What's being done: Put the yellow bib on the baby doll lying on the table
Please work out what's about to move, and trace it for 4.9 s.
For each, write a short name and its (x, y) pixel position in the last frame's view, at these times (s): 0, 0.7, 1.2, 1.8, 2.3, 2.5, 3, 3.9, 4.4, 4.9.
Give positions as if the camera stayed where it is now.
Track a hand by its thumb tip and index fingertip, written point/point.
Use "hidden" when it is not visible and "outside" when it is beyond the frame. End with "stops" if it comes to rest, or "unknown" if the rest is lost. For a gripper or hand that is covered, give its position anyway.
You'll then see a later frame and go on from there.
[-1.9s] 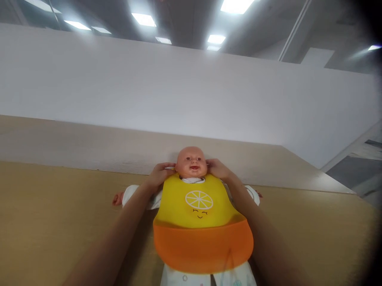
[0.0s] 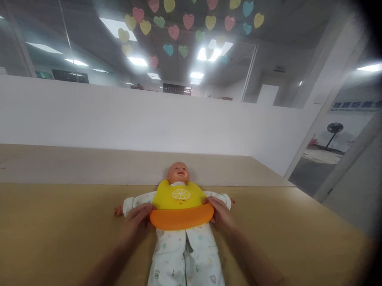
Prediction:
left hand: (151, 207)/(156, 210) (154, 222)/(158, 211) (157, 223)/(157, 218) (159, 221)/(156, 220) (159, 222)/(157, 222) (160, 222)/(157, 223) (160, 221)/(158, 222) (161, 226)/(160, 217) (162, 224)/(156, 219) (161, 221)/(159, 220)
right hand: (208, 197)/(204, 202) (209, 207)/(209, 209) (210, 221)/(208, 212) (206, 219)/(209, 214) (206, 220)/(208, 215) (207, 221)/(209, 215) (207, 219)/(209, 216) (209, 222)/(207, 213) (206, 218)/(206, 213) (206, 219)/(207, 213)

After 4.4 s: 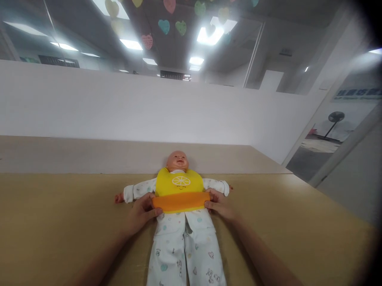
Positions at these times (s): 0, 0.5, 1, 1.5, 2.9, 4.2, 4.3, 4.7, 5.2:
left hand: (161, 209)/(156, 205) (160, 207)/(159, 205) (157, 204)/(159, 205) (156, 202)/(158, 204) (158, 206)/(159, 205) unknown
right hand: (204, 203)/(205, 199) (204, 204)/(205, 199) (206, 205)/(203, 197) (206, 205)/(203, 197) (204, 203)/(207, 201) (243, 184)/(243, 192) (237, 185)/(237, 192) (236, 187)/(235, 190) (234, 187)/(234, 191)

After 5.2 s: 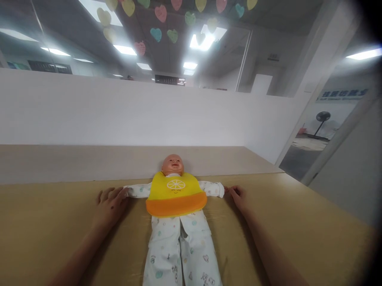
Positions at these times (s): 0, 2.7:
left hand: (126, 198)/(127, 190) (111, 199)/(112, 198)

